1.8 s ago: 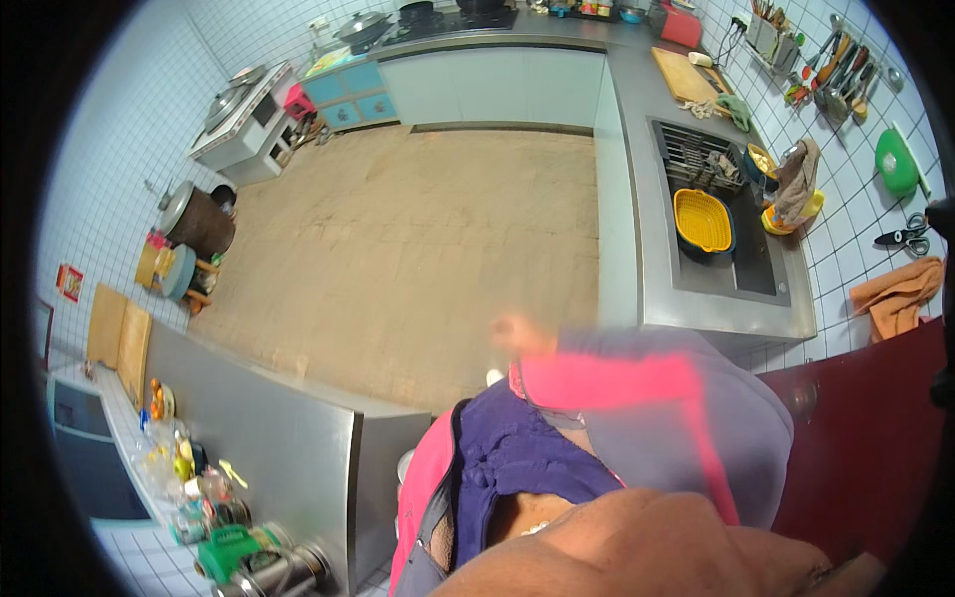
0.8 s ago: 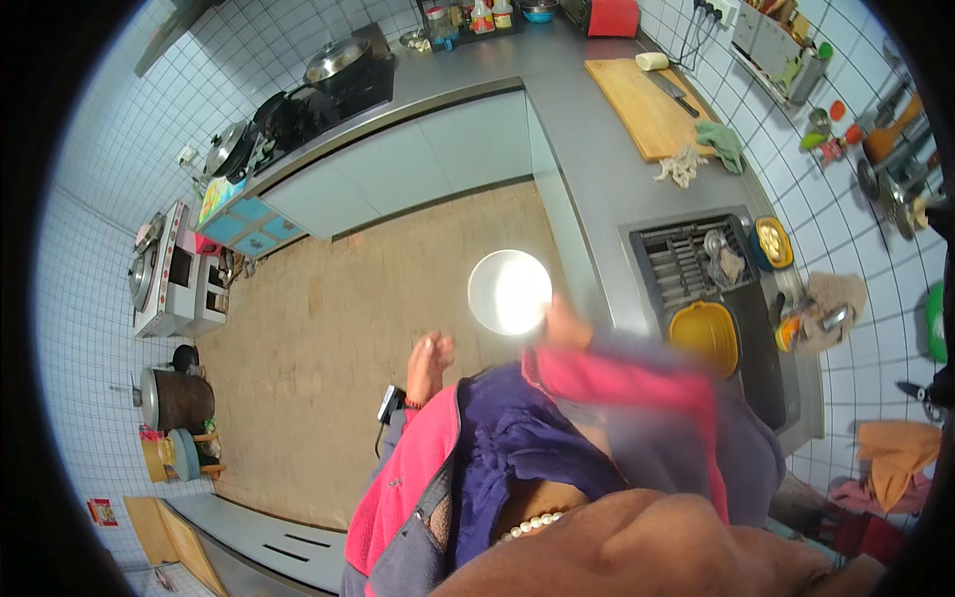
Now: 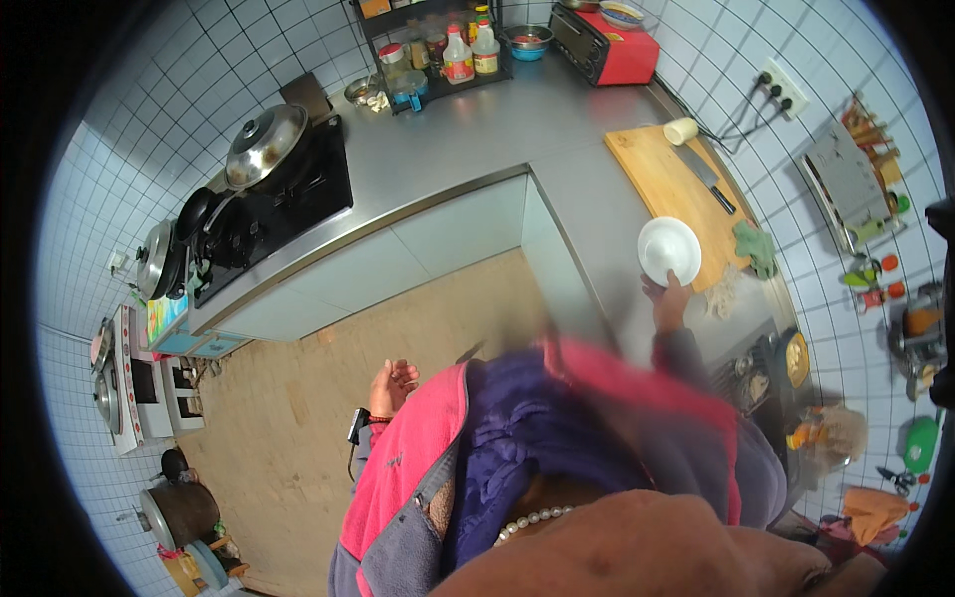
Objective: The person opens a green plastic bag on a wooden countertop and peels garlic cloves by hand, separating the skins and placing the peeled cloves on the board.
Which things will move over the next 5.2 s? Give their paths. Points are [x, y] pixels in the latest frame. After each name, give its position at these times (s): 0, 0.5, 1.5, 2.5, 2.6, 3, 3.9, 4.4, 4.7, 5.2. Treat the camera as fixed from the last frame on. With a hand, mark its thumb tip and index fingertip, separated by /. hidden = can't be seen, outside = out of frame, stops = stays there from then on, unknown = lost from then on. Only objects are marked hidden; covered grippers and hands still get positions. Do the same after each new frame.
small white bowl: [668, 251] [577, 120] [630, 104] hidden hidden hidden hidden hidden hidden hidden
left hand: [384, 363]/[403, 365] [386, 322]/[403, 324] [399, 346]/[414, 342] [364, 468]/[372, 458] [362, 469]/[370, 459] [335, 484]/[343, 476] [274, 546]/[284, 543] [279, 547]/[285, 542] [280, 568]/[286, 564] outside
right hand: [672, 269]/[665, 264] [586, 137]/[579, 143] [545, 123]/[553, 119] [291, 336]/[296, 332] [287, 339]/[292, 334] [235, 389]/[241, 383] [203, 453]/[204, 449] [199, 483]/[198, 479] [199, 520]/[199, 515] [196, 518]/[196, 513]

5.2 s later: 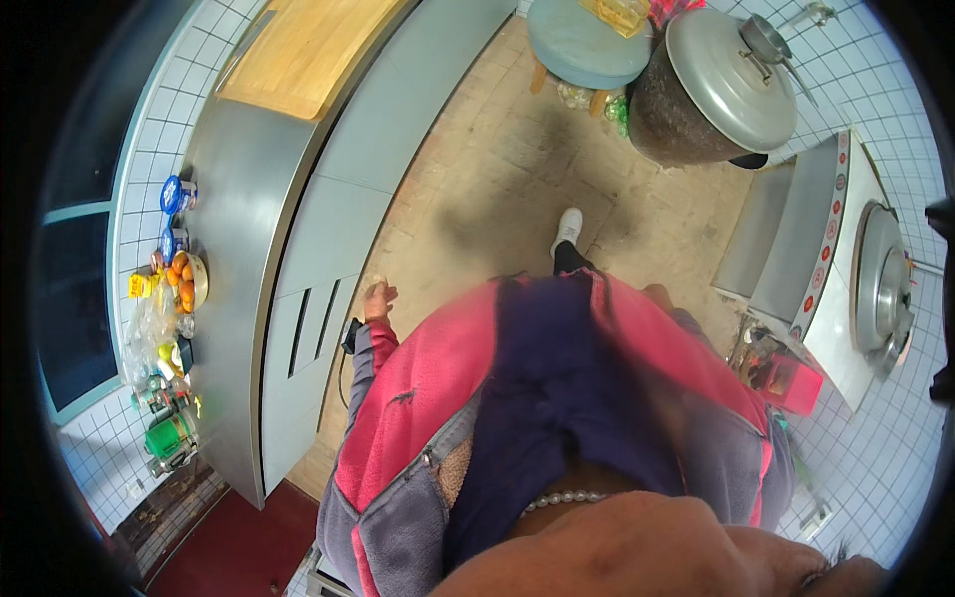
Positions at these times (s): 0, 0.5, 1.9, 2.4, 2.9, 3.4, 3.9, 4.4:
green plastic bag: [618, 110] [618, 110] hidden hidden [589, 119] outside outside outside
left hand: [384, 279]/[389, 284] [418, 231]/[400, 235] [357, 52]/[340, 34] [359, 54]/[344, 34] [390, 54]/[363, 34] [419, 43]/[375, 28] [421, 37]/[376, 27] outside
right hand: [639, 291]/[642, 297] [658, 169]/[660, 178] [612, 130]/[617, 132] [618, 138]/[621, 141] [609, 131]/[607, 131] outside outside outside

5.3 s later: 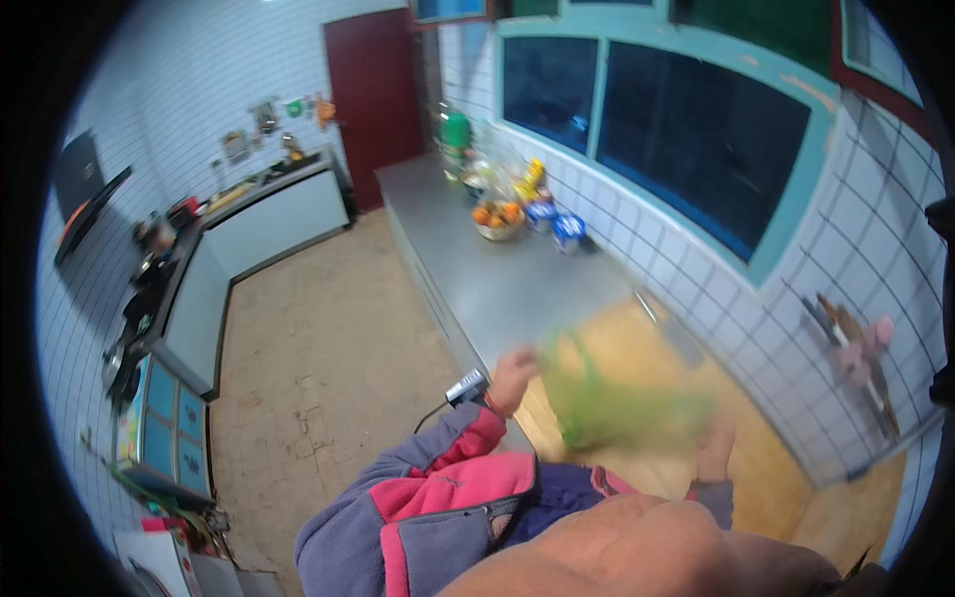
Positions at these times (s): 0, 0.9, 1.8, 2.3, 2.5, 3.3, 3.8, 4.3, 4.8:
green plastic bag: [612, 409] [579, 418] [554, 422] [535, 478] [577, 500] [659, 539] outside [639, 558] [644, 526]
left hand: [541, 364]/[542, 359] [520, 428]/[524, 426] [521, 437]/[526, 433] [503, 461]/[508, 459] [511, 457]/[517, 454] [632, 463]/[632, 464] [631, 515]/[637, 517] [632, 560]/[635, 557] [599, 485]/[601, 454]
right hand: [711, 411]/[706, 407] [630, 428]/[628, 423] [621, 438]/[623, 425] [618, 418]/[616, 414] [686, 395]/[681, 390] [747, 463]/[740, 459] [663, 502]/[660, 496] [658, 474]/[660, 470] [663, 494]/[666, 471]

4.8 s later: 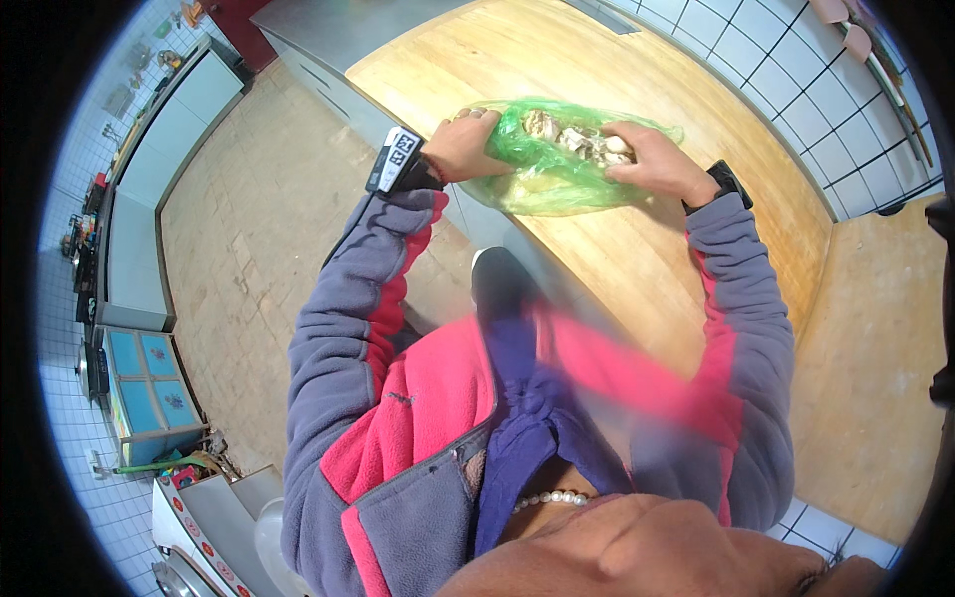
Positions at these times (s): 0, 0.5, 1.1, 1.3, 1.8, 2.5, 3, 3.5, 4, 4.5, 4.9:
green plastic bag: [564, 161] [547, 138] stops
garlic bulb: [613, 149] [576, 154] [567, 144] [566, 148] [571, 150] [527, 114] stops
garlic clove: hidden hidden hidden hidden [589, 154] [590, 136] [574, 139] [576, 143] [580, 147] [555, 129] [566, 144]
left hand: [505, 168]/[495, 121] [573, 143]/[570, 126] [577, 170]/[575, 119] [590, 170]/[579, 124] [589, 175]/[580, 133] [585, 148]/[586, 143] [585, 147]/[582, 132] [579, 153]/[574, 140] [582, 157]/[577, 142] [568, 136]/[571, 129] [578, 150]/[574, 144]
right hand: [612, 166]/[606, 130] [572, 173]/[575, 140] [575, 143]/[572, 132] [576, 140]/[575, 137] [587, 129]/[580, 134] [591, 129]/[592, 121] [582, 138]/[583, 139] [582, 142]/[582, 148] [588, 142]/[587, 148] [596, 146]/[595, 145] [586, 150]/[578, 136]

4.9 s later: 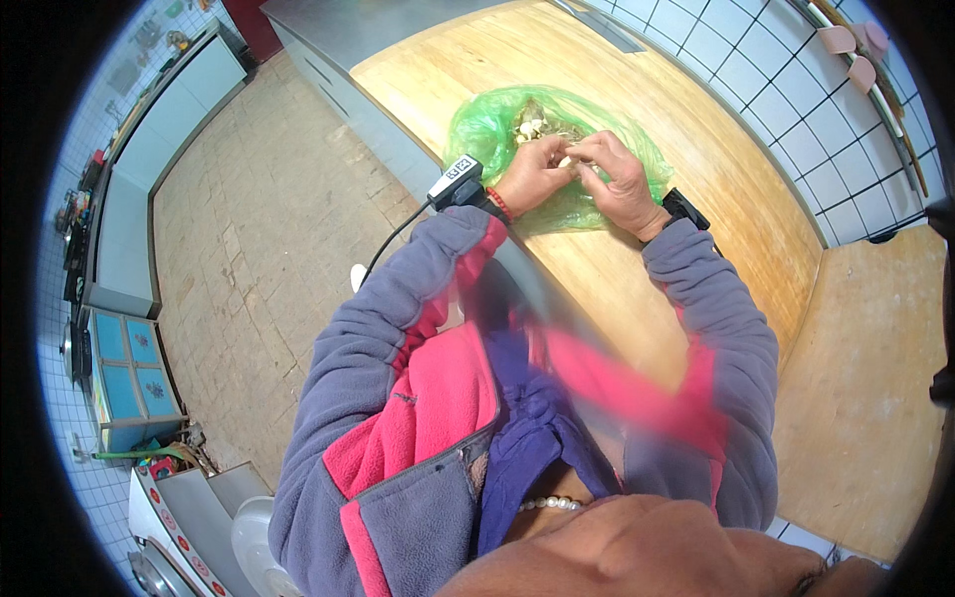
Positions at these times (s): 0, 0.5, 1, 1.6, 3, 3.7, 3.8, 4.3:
left hand: [576, 166]/[573, 160] [570, 156]/[572, 158] [569, 160]/[573, 163] [563, 150]/[572, 160] [567, 149]/[572, 158] [564, 156]/[574, 163] [559, 157]/[577, 159] [570, 160]/[575, 157]
right hand: [585, 167]/[578, 152] [585, 163]/[586, 160] [590, 161]/[593, 160] [578, 169]/[583, 165] [577, 164]/[583, 164] [596, 152]/[601, 153] [603, 148]/[606, 150] [576, 164]/[570, 151]

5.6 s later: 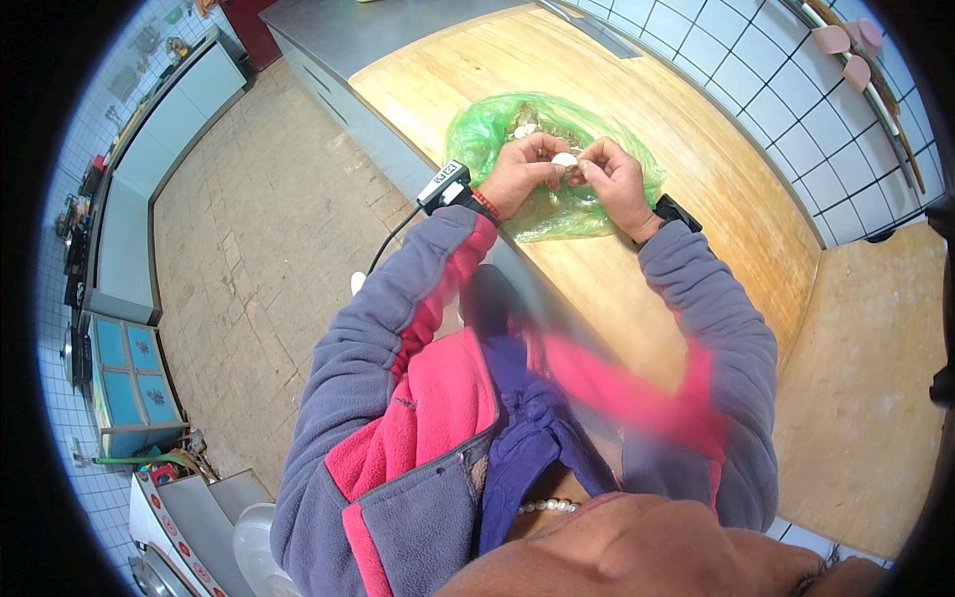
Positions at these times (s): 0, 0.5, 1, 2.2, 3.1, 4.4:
left hand: [564, 168]/[569, 154] [566, 171]/[570, 158] [569, 169]/[570, 158] [575, 184]/[576, 164] [571, 160]/[560, 163] [570, 156]/[552, 150]
right hand: [581, 162]/[581, 162] [572, 166]/[575, 166] [569, 169]/[573, 170] [573, 166]/[572, 168] [532, 225]/[513, 194] [509, 265]/[499, 211]

